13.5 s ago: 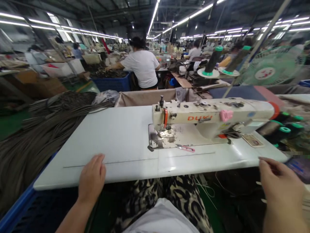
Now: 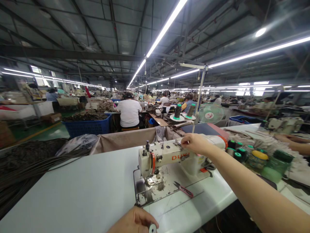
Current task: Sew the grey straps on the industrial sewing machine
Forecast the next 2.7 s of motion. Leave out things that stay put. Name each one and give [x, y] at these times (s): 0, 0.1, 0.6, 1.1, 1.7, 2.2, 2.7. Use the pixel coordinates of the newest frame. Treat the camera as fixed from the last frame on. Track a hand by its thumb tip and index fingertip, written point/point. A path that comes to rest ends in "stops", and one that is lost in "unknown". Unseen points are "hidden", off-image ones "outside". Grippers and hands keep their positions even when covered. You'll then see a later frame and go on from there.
silver metal bobbin: hidden [151, 227] [145, 210] [144, 202] [144, 204] [142, 192] [149, 208]
right hand: [184, 144]/[182, 146] [181, 141]/[179, 143] [183, 140]/[182, 141] [181, 139]/[180, 141] [181, 139]/[180, 142] [182, 136]/[181, 138] [182, 136]/[180, 138]

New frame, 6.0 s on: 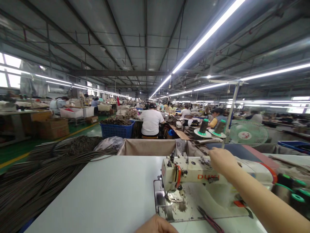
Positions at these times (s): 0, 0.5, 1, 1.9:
red-handled thread snips: [211, 221] [211, 221] [208, 221] [212, 168]
right hand: [213, 158]/[210, 159] [219, 166]/[209, 159] [209, 224]/[206, 223] [213, 171]/[218, 176]

